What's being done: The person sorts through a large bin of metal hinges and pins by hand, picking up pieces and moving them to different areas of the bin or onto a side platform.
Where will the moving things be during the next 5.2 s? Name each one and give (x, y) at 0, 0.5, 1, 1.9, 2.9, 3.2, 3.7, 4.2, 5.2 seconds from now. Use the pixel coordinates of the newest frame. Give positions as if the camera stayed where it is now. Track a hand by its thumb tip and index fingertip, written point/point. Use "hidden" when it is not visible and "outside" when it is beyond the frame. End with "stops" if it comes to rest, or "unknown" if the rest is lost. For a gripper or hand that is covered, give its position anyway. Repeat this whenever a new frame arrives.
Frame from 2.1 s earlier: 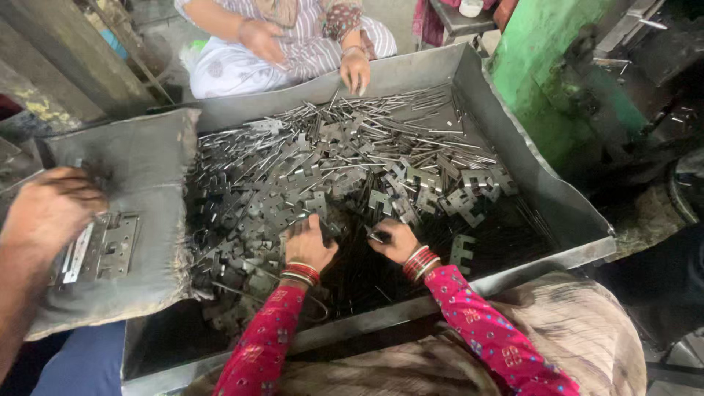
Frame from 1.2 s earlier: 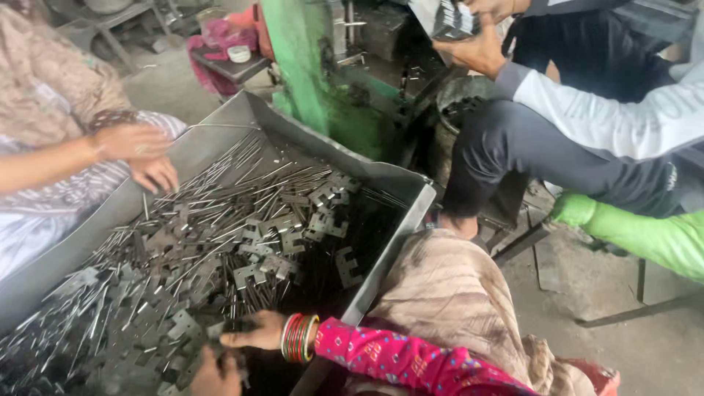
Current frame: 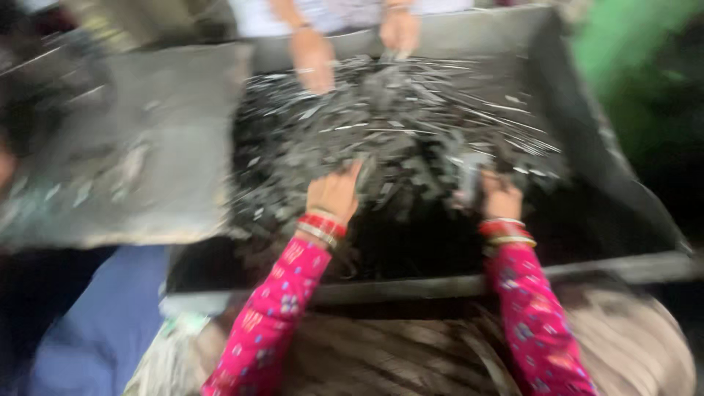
steel hinge with pin: (361, 172) (118, 166) (160, 165) (160, 165) hidden hidden hidden hidden hidden
notched steel hinge leaf: (471, 178) (448, 192) (496, 192) (447, 196) (129, 167) (131, 167) (131, 167) hidden hidden
notched steel hinge leaf: hidden hidden (321, 177) (349, 167) (135, 162) (141, 173) hidden hidden hidden
notched steel hinge leaf: hidden hidden hidden hidden hidden (438, 171) (447, 200) (380, 205) (326, 141)
notched steel hinge leaf: hidden hidden hidden hidden hidden hidden (314, 179) (349, 184) (320, 142)
left hand: (346, 192)/(356, 164) (182, 146)/(159, 125) (336, 195)/(337, 193) (346, 156)/(351, 155) (159, 166)/(162, 162) (320, 171)/(308, 168) (325, 195)/(326, 192) (341, 176)/(335, 160) (317, 163)/(311, 131)
right hand: (490, 186)/(483, 173) (452, 195)/(457, 185) (519, 178)/(514, 176) (454, 172)/(442, 177) (413, 181)/(426, 168) (437, 176)/(443, 166) (451, 171)/(436, 181) (390, 209)/(382, 202) (420, 206)/(436, 195)

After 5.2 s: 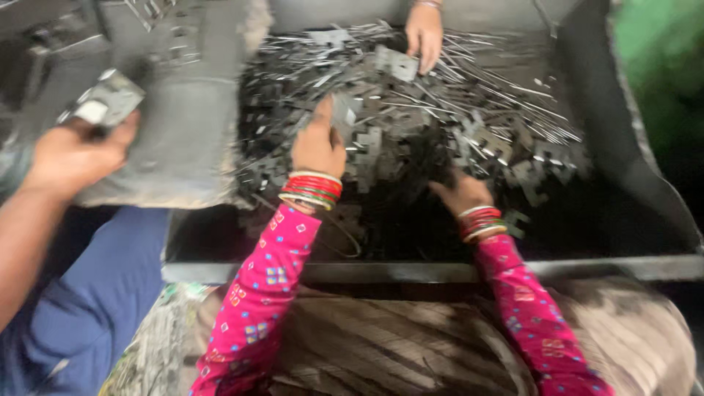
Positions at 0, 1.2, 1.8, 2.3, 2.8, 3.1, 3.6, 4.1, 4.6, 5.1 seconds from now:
notched steel hinge leaf: (345, 114) (155, 143) (155, 143) (155, 143) hidden hidden hidden hidden hidden hidden
notched steel hinge leaf: (339, 114) (142, 143) (142, 143) (142, 143) hidden hidden hidden hidden hidden hidden
notched steel hinge leaf: (449, 176) (456, 193) (368, 197) (440, 196) (378, 133) (148, 83) (157, 141) (157, 141) (157, 141) hidden
notched steel hinge leaf: hidden hidden (315, 127) (374, 139) (369, 130) (145, 83) (144, 142) (144, 142) (144, 142) hidden
notched steel hinge leaf: hidden hidden (504, 225) (504, 225) (504, 225) (504, 225) (493, 202) (535, 191) (371, 214) (464, 186)
notched steel hinge leaf: hidden hidden hidden hidden hidden hidden hidden (326, 147) (355, 156) (344, 130)
left hand: (333, 137)/(329, 103) (331, 168)/(329, 156) (328, 146)/(327, 146) (360, 154)/(370, 130) (358, 148)/(355, 129) (154, 111)/(144, 91) (328, 126)/(313, 117) (337, 163)/(335, 148) (347, 132)/(343, 132) (342, 110)/(344, 107)
right hand: (434, 188)/(451, 178) (451, 179)/(439, 181) (371, 208)/(369, 191) (445, 171)/(432, 168) (458, 196)/(480, 202) (512, 216)/(522, 196) (491, 211)/(491, 203) (575, 171)/(533, 165) (378, 222)/(380, 210) (446, 191)/(441, 182)

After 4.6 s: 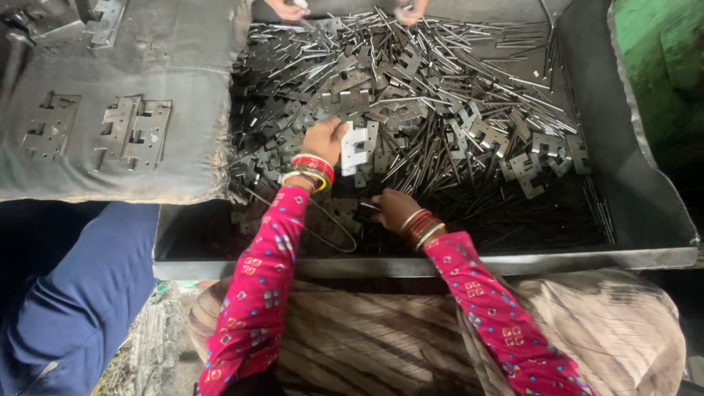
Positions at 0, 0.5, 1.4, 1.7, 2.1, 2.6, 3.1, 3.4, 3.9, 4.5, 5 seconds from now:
notched steel hinge leaf: (368, 208) (464, 180) (400, 164) (416, 165) (253, 82) (157, 127) stops
notched steel hinge leaf: (353, 148) (342, 121) (388, 161) (407, 164) (250, 85) (149, 125) stops
notched steel hinge leaf: hidden hidden hidden hidden (469, 181) (457, 183) (508, 165) (429, 162) (380, 194) (378, 193) (466, 173)
notched steel hinge leaf: hidden hidden hidden hidden hidden hidden hidden (320, 126) (346, 131) (375, 127) (369, 120)
left hand: (345, 124)/(340, 124) (340, 101)/(342, 98) (384, 163)/(386, 144) (398, 175)/(405, 154) (263, 94)/(264, 88) (278, 99)/(272, 102) (320, 148)/(317, 144) (324, 151)/(323, 141) (341, 131)/(335, 129) (361, 122)/(370, 123) (366, 118)/(369, 117)
right hand: (375, 216)/(377, 204) (445, 184)/(440, 176) (494, 165)/(514, 153) (499, 170)/(512, 161) (467, 182)/(472, 172) (484, 172)/(486, 168) (508, 161)/(497, 157) (426, 175)/(420, 163) (388, 197)/(381, 189) (389, 200)/(382, 189) (483, 142)/(472, 145)

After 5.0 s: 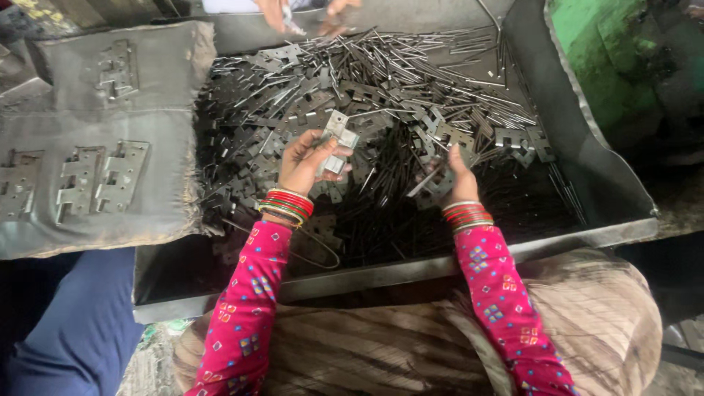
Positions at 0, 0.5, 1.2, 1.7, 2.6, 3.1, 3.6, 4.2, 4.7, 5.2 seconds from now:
notched steel hinge leaf: (438, 183) (391, 175) (38, 151) (49, 173) (49, 173) (49, 173) (49, 173) (49, 173) hidden hidden
notched steel hinge leaf: (336, 143) (365, 161) (30, 154) (35, 172) (35, 172) (35, 172) (35, 172) (35, 172) hidden hidden
notched steel hinge leaf: hidden hidden hidden (416, 180) (362, 191) (436, 187) (392, 178) (373, 175) (360, 159) (144, 77)
notched steel hinge leaf: hidden hidden hidden hidden (328, 163) (305, 130) (364, 181) (364, 173) (354, 161) (137, 79)
left hand: (332, 142)/(335, 140) (375, 192)/(371, 183) (40, 163)/(26, 152) (315, 160)/(306, 158) (312, 152)/(313, 157) (299, 136)/(293, 122) (359, 189)/(358, 178) (359, 185)/(359, 174) (347, 176)/(346, 156) (168, 116)/(163, 109)
right hand: (449, 152)/(440, 156) (395, 179)/(388, 178) (415, 205)/(431, 197) (425, 170)/(419, 168) (367, 205)/(356, 197) (439, 161)/(432, 163) (386, 182)/(387, 175) (421, 168)/(427, 157) (432, 182)/(439, 180) (437, 190)/(443, 174)

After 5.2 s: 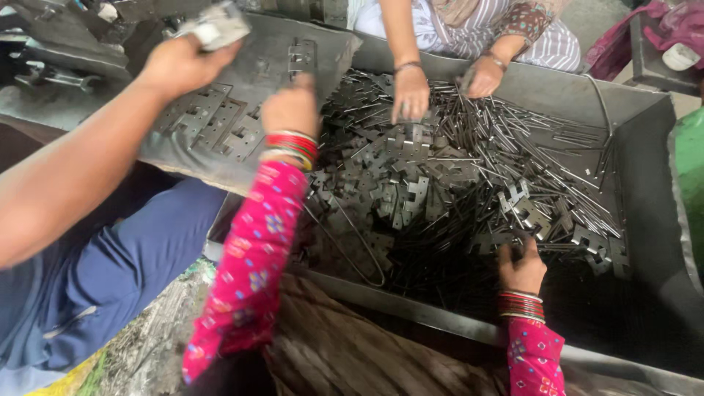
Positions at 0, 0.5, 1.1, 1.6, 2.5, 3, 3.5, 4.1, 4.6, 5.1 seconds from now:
notched steel hinge leaf: (303, 61) (248, 93) hidden hidden hidden hidden hidden hidden hidden hidden
notched steel hinge leaf: (297, 61) (239, 93) hidden hidden hidden hidden hidden hidden hidden hidden
notched steel hinge leaf: (515, 240) (522, 239) (517, 248) (485, 209) (460, 220) (289, 81) (253, 132) stops
notched steel hinge leaf: hidden hidden (402, 179) (411, 185) (432, 208) (284, 82) (241, 129) stops
notched steel hinge leaf: hidden hidden hidden hidden hidden (548, 217) (551, 223) (541, 206) (506, 210) (534, 209)
notched steel hinge leaf: hidden hidden hidden hidden hidden hidden hidden (424, 186) (429, 209) (384, 158)
left hand: (302, 96)/(301, 90) (342, 108)/(340, 103) (409, 184)/(398, 175) (420, 180)/(409, 164) (433, 226)/(430, 212) (289, 114)/(288, 97) (368, 168)/(356, 156) (429, 206)/(437, 193) (426, 199)/(423, 192) (381, 151)/(379, 144)
right hand: (505, 244)/(517, 232) (505, 239)/(515, 230) (534, 227)/(518, 230) (469, 212)/(483, 215) (458, 216)/(452, 212) (529, 224)/(551, 238) (539, 230)/(563, 244) (573, 207)/(575, 210) (492, 212)/(504, 205) (528, 203)/(518, 201)

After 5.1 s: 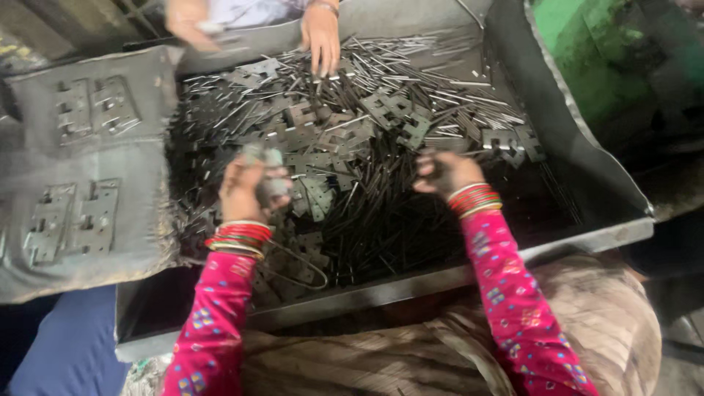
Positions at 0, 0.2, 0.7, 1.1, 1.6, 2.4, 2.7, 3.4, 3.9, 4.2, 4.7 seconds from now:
notched steel hinge leaf: (442, 154) (353, 188) (326, 198) (302, 181) (86, 156) (90, 169) (90, 169) hidden hidden hidden hidden
notched steel hinge leaf: (266, 176) (344, 198) (317, 194) (296, 182) (79, 158) (78, 168) (78, 168) hidden hidden hidden hidden
notched steel hinge leaf: hidden hidden (511, 141) (523, 150) (449, 179) (469, 158) (408, 181) (382, 201) (380, 207) (371, 211) (381, 189)
notched steel hinge leaf: hidden hidden hidden hidden hidden (334, 171) (346, 200) (354, 200) (355, 215) (354, 227) (319, 195)
left hand: (261, 169)/(258, 160) (351, 210)/(335, 189) (318, 208)/(313, 187) (301, 194)/(298, 175) (91, 179)/(77, 164) (350, 189)/(352, 173) (340, 194)/(333, 189) (356, 233)/(366, 222) (328, 211)/(347, 178) (348, 203)/(336, 162) (331, 203)/(309, 192)
right hand: (434, 150)/(426, 151) (362, 185)/(349, 192) (495, 158)/(508, 157) (491, 168)/(502, 165) (466, 163)/(459, 164) (465, 150)/(458, 156) (396, 188)/(404, 182) (379, 180)/(367, 195) (364, 202)/(362, 201) (362, 201)/(358, 204) (369, 199)/(366, 199)

